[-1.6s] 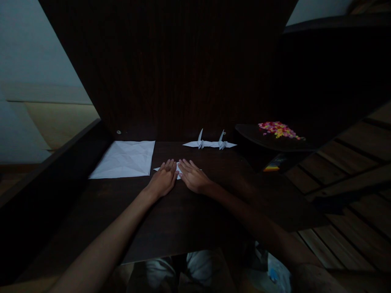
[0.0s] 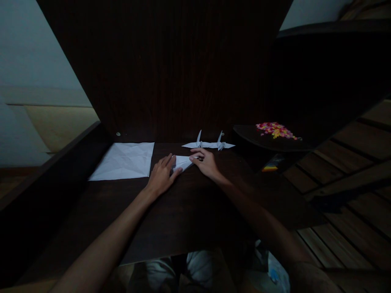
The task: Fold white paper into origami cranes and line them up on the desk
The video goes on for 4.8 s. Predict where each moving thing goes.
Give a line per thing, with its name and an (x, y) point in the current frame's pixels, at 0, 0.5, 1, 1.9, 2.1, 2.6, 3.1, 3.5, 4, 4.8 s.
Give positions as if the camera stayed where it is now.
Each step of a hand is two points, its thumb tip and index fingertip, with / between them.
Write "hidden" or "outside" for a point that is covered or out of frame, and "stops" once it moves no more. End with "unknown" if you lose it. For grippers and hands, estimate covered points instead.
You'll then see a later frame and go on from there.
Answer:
partly folded white paper crane: (178, 164) (173, 167) (175, 170) (179, 170) (180, 172) (179, 168) (179, 169) (179, 170) (180, 168) (179, 163)
left hand: (180, 169)/(176, 157) (175, 165)/(173, 155) (177, 166)/(175, 166) (179, 165)/(178, 166) (180, 167)/(180, 166) (179, 164)/(179, 163) (179, 165)/(178, 164) (181, 167)/(180, 163) (179, 165)/(179, 162) (175, 162)/(167, 148)
right hand: (190, 157)/(190, 151) (178, 153)/(178, 142) (177, 150)/(178, 151) (178, 157)/(178, 157) (177, 157)/(177, 157) (180, 161)/(181, 163) (180, 162)/(180, 164) (179, 162)/(180, 164) (184, 162)/(185, 162) (185, 158)/(193, 149)

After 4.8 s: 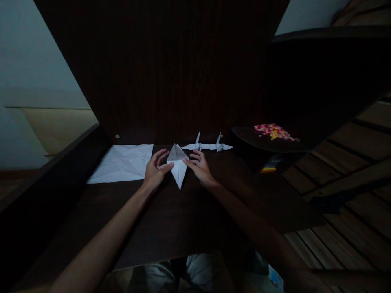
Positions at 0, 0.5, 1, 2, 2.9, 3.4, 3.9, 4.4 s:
partly folded white paper crane: (178, 164) (177, 168) (164, 160) (177, 164) (177, 166) (171, 173) (177, 167) (180, 181)
left hand: (174, 164)/(166, 150) (180, 167)/(177, 160) (163, 155)/(154, 161) (178, 167)/(181, 157) (177, 166)/(179, 161) (166, 153)/(165, 153) (182, 165)/(178, 160) (184, 184)/(187, 171)
right hand: (183, 160)/(192, 150) (179, 169)/(182, 164) (182, 165)/(184, 163) (183, 162)/(185, 158) (184, 163)/(183, 160) (175, 171)/(175, 160) (180, 164)/(183, 163) (186, 159)/(186, 156)

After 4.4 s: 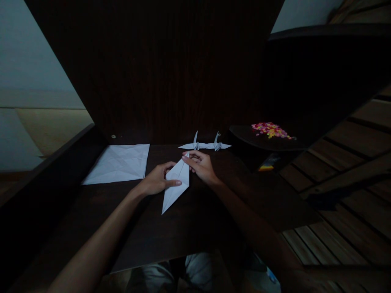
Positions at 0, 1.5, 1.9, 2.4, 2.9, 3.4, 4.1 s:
left hand: (182, 184)/(184, 170) (181, 177)/(180, 166) (182, 180)/(181, 171) (182, 179)/(176, 164) (182, 179)/(178, 167) (182, 179)/(176, 171) (181, 169)/(178, 173)
right hand: (183, 159)/(183, 155) (187, 157)/(187, 156) (186, 159)/(186, 156) (186, 160)/(187, 156) (185, 160)/(186, 157) (185, 160)/(188, 157) (181, 162)/(185, 163)

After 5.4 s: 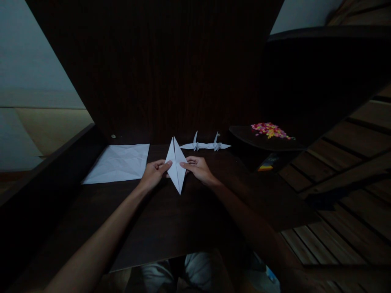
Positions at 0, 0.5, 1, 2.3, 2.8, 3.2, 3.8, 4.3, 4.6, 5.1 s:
partly folded white paper crane: (177, 164) (176, 166) (176, 166) (174, 171) (176, 181) (175, 189) (175, 188) (176, 187) (176, 176) (177, 166)
left hand: (175, 162)/(174, 166) (175, 164)/(173, 163) (166, 170)/(172, 160) (176, 164)/(176, 166) (180, 174)/(181, 175) (182, 182)/(182, 183) (182, 180)/(181, 182) (182, 182)/(183, 182) (178, 169)/(179, 170) (177, 166)/(176, 169)
right hand: (179, 165)/(181, 164) (181, 162)/(183, 156) (188, 162)/(184, 161) (177, 166)/(180, 171) (179, 165)/(181, 170) (183, 160)/(187, 170) (180, 167)/(182, 172) (187, 157)/(184, 167) (181, 164)/(180, 166) (181, 164)/(182, 167)

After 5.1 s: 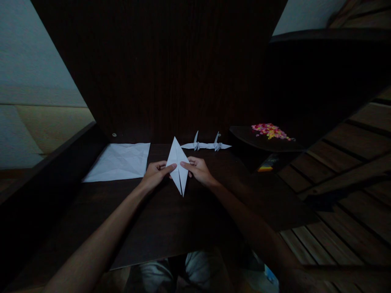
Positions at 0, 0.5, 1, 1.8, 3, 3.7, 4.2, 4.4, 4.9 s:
partly folded white paper crane: (178, 165) (177, 166) (177, 159) (178, 160) (169, 165) (176, 168) (178, 169) (179, 170) (172, 162)
left hand: (178, 166)/(176, 168) (177, 166)/(176, 166) (174, 165)/(164, 156) (179, 172)/(173, 155) (173, 162)/(164, 152) (179, 172)/(179, 163) (184, 179)/(180, 164) (184, 181)/(181, 164) (174, 164)/(172, 154)
right hand: (181, 164)/(182, 166) (179, 166)/(180, 167) (182, 161)/(187, 154) (183, 162)/(184, 155) (180, 165)/(180, 162) (177, 169)/(183, 161) (183, 160)/(186, 165) (185, 158)/(187, 165) (177, 166)/(182, 169)

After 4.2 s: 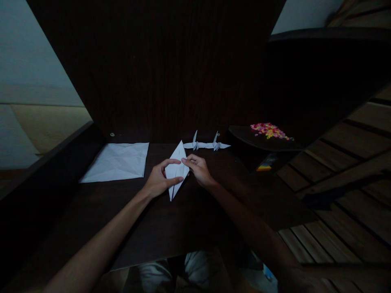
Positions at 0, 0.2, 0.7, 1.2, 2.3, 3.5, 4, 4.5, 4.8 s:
partly folded white paper crane: (177, 169) (178, 170) (171, 162) (168, 164) (178, 170) (184, 165) (182, 168) (181, 169) (183, 172)
left hand: (183, 179)/(179, 164) (184, 181)/(180, 164) (173, 164)/(171, 154) (171, 162)/(168, 157) (182, 172)/(171, 160) (177, 166)/(176, 159) (176, 166)/(176, 163) (179, 169)/(170, 160) (181, 173)/(172, 161)
right hand: (182, 160)/(185, 165) (185, 158)/(186, 165) (176, 166)/(181, 169) (173, 172)/(177, 175) (177, 165)/(178, 162) (182, 161)/(183, 155) (179, 165)/(181, 159) (179, 164)/(179, 162) (179, 164)/(180, 163)

